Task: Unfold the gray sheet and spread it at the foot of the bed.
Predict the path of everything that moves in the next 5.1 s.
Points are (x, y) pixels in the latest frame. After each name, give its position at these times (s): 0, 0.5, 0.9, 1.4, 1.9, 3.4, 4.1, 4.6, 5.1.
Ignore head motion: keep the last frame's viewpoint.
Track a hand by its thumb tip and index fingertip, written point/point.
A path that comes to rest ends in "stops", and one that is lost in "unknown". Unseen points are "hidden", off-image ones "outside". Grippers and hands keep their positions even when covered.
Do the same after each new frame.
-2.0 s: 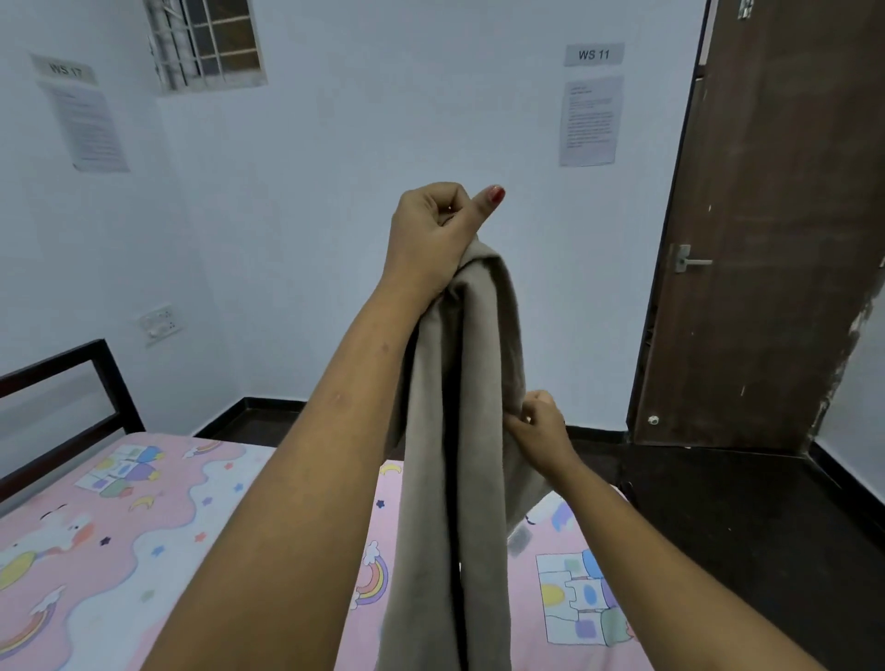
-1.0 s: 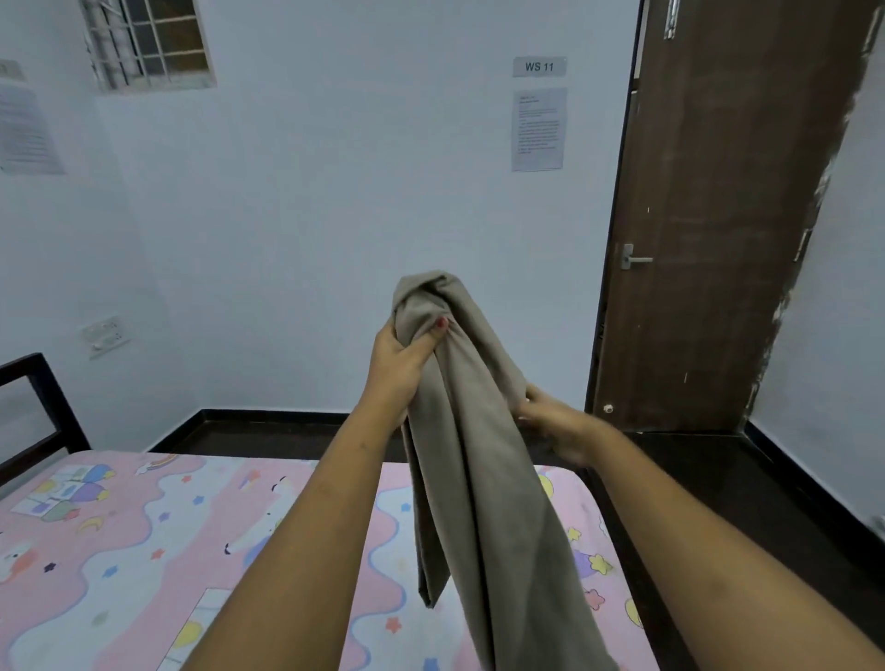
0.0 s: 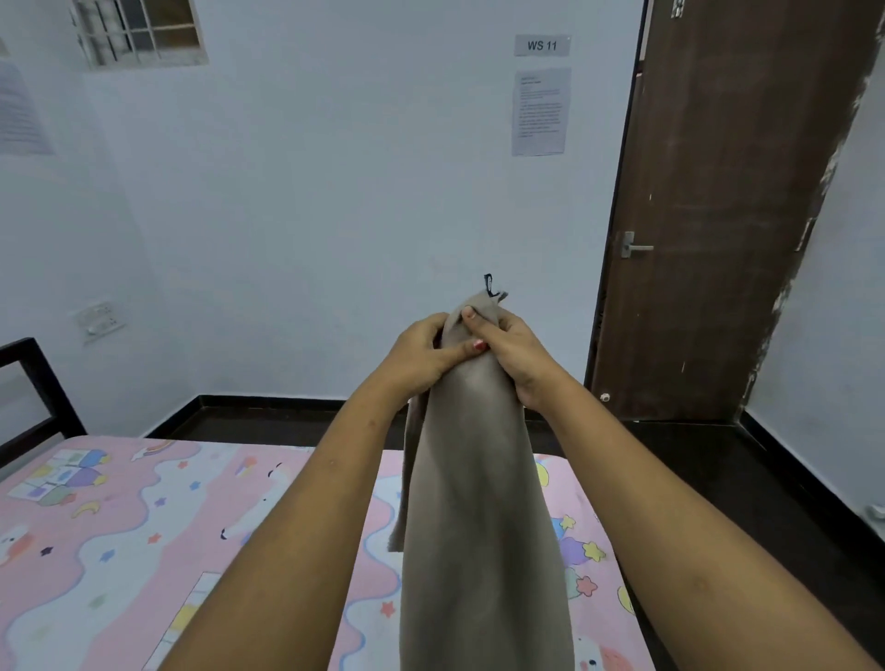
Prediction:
gray striped sheet: (478, 498) (502, 463) (490, 471) (476, 515) (473, 532) (496, 559) (513, 565) (512, 498) (514, 488)
left hand: (485, 337)/(478, 334) (433, 227)/(446, 221) (414, 304)/(411, 296) (495, 375)/(490, 361) (475, 381)/(477, 362) (490, 478)/(478, 485) (520, 455)/(518, 437) (464, 392)/(462, 372) (556, 252)/(556, 258)
right hand: (460, 309)/(452, 314) (528, 502)/(540, 508) (539, 366)/(527, 372) (472, 341)/(486, 316) (490, 363)/(481, 356) (477, 356)/(472, 373) (525, 408)/(503, 408) (595, 302)/(571, 295) (518, 331)/(530, 310)

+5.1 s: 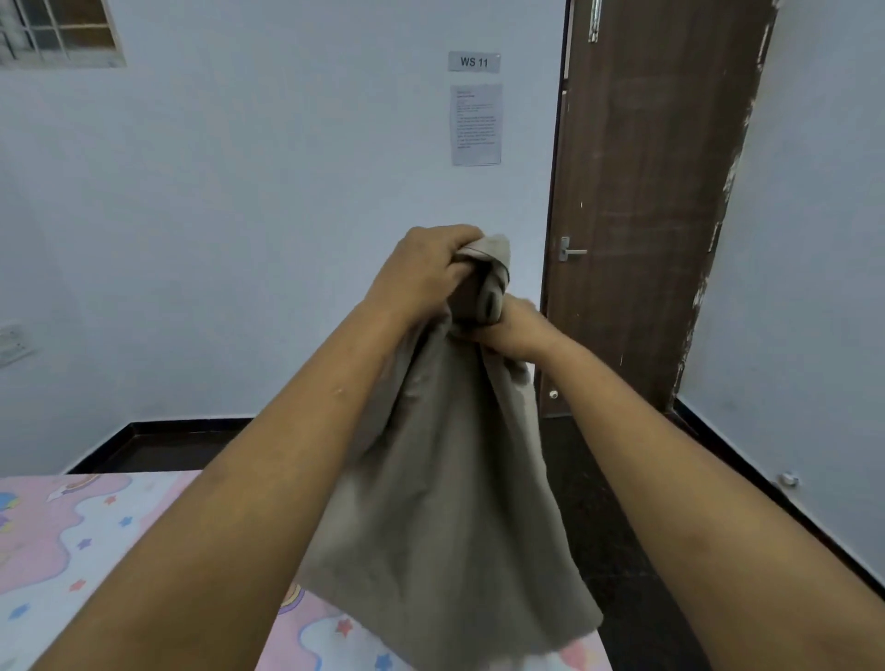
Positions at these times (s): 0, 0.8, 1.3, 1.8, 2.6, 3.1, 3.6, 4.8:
gray striped sheet: (449, 484) (444, 534) (423, 605) (421, 557) (409, 303) (419, 412) (429, 521) (468, 423)
left hand: (474, 257)/(476, 262) (384, 482)/(365, 446) (327, 560)/(335, 547) (403, 387)/(407, 403) (349, 191)/(364, 180) unknown
right hand: (448, 333)/(461, 312) (496, 486)/(496, 466) (457, 591)/(471, 565) (468, 372)/(462, 374) (502, 179)/(498, 168) unknown

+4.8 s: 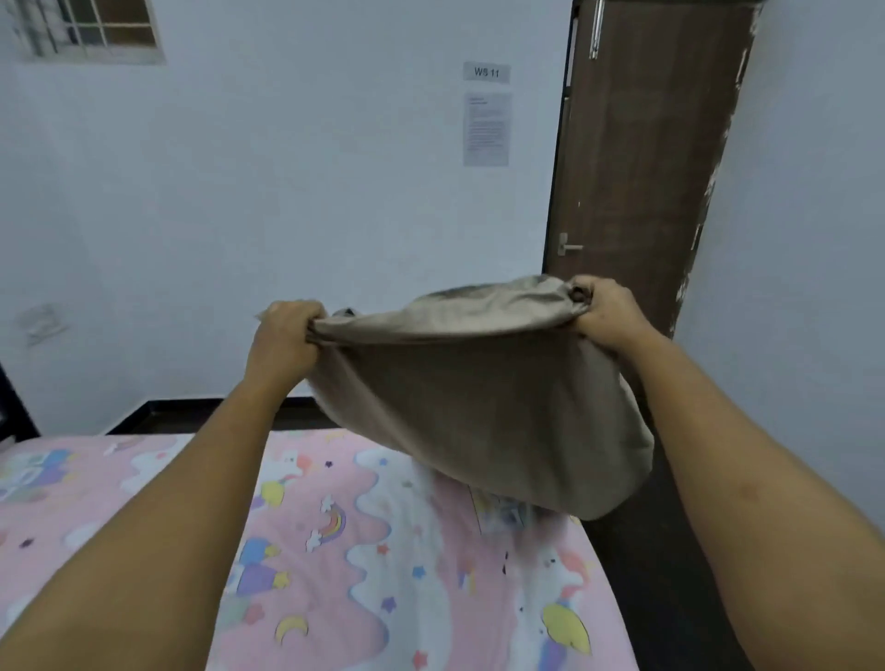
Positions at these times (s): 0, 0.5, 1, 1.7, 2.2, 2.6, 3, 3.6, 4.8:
gray striped sheet: (484, 387) (464, 534) (476, 627) (467, 583) stops
left hand: (294, 339)/(315, 332) outside/(302, 668) outside outside outside (656, 587)/(650, 588) (647, 484)/(646, 486) (615, 428)/(622, 424) (483, 385)/(487, 385)
right hand: (555, 322)/(559, 309) outside outside outside outside (705, 605)/(684, 591) (686, 494)/(672, 491) (638, 408)/(629, 411) (482, 370)/(479, 377)

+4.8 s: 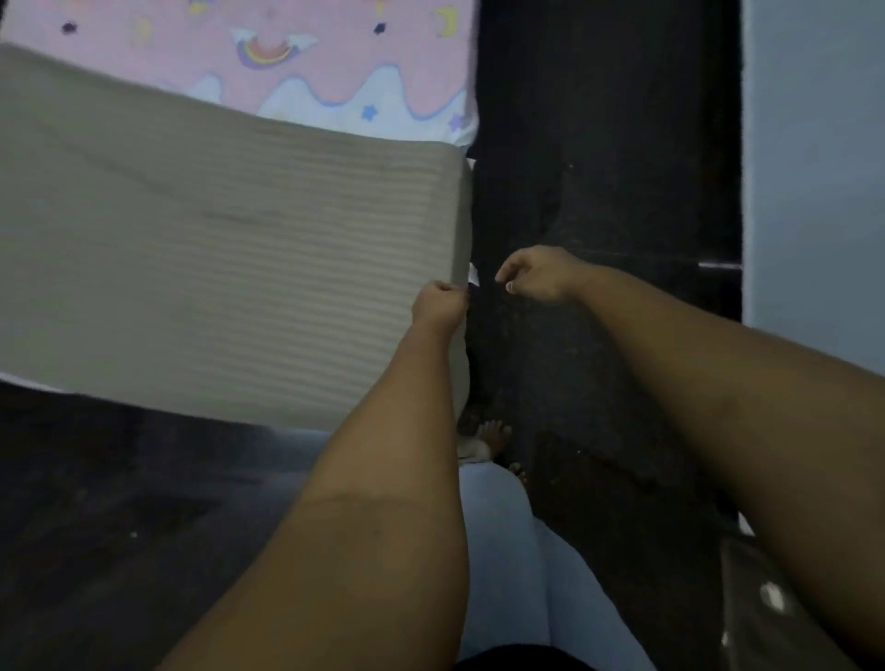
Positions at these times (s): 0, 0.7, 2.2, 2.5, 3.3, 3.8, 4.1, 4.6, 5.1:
gray striped sheet: (207, 249) (202, 281) (293, 330) (300, 335) (305, 319) (305, 283) (305, 268) (311, 257) (319, 212)
left hand: (466, 287)/(463, 296) (444, 205)/(436, 210) (499, 201)/(485, 204) (488, 217)/(479, 223) (474, 200)/(490, 210) (468, 296)/(463, 307) (446, 404)/(453, 420) (443, 402)/(433, 431) (448, 347)/(448, 330)
right hand: (506, 284)/(496, 279) (458, 167)/(455, 152) (490, 192)/(479, 181) (464, 201)/(459, 199) (502, 186)/(482, 193) (500, 153)/(490, 150) (487, 206)/(465, 160) (482, 352)/(449, 359) (468, 287)/(439, 276)

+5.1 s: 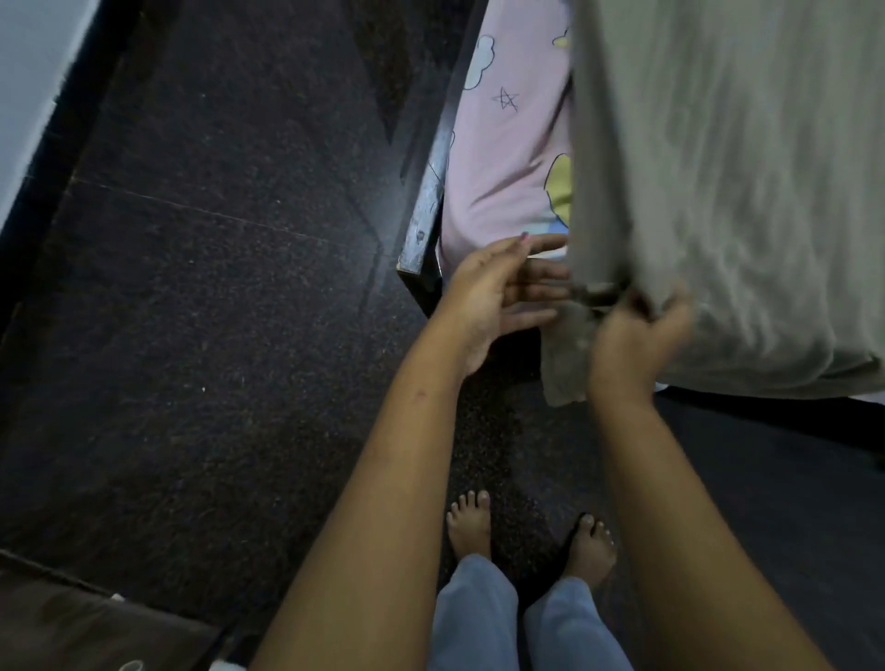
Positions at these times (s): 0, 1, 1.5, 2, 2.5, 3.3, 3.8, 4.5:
gray striped sheet: (740, 166) (730, 167) (726, 168) (705, 189) (704, 206) (803, 154) (829, 110) (801, 76)

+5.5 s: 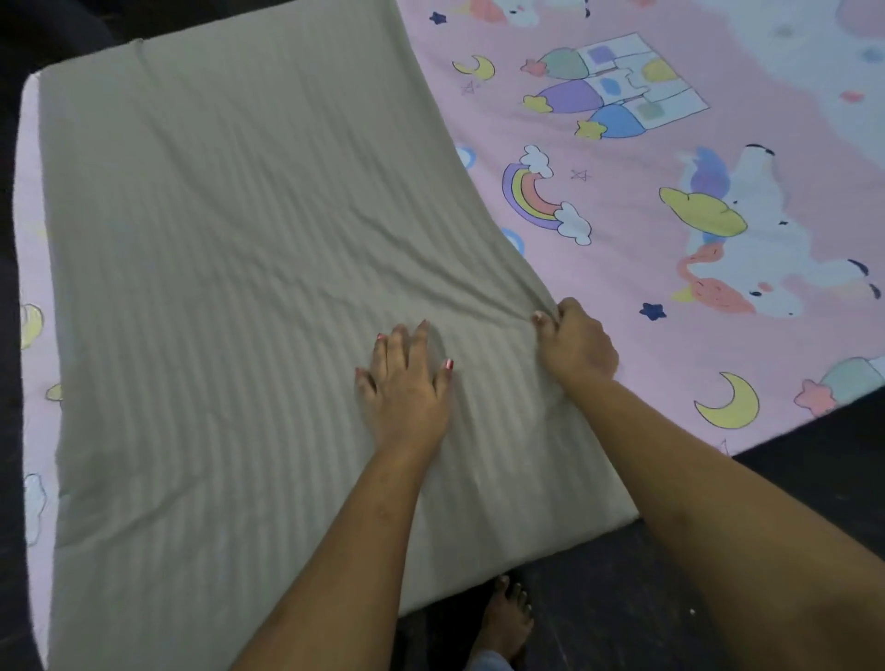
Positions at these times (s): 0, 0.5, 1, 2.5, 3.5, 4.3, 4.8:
gray striped sheet: (283, 297) (293, 288) (284, 296) (187, 376) (120, 249) (141, 237) (127, 167)
left hand: (444, 358)/(417, 320) (443, 333)/(418, 299) (437, 339)/(412, 301) (19, 483)/(41, 503) (41, 264)/(36, 284) (30, 164)/(35, 188) (32, 114)/(39, 139)
right hand: (546, 310)/(559, 328) (506, 224)/(514, 244) (518, 219)/(529, 234) (23, 572)/(47, 542) (16, 325)/(40, 329) outside/(15, 227) (0, 165)/(19, 167)

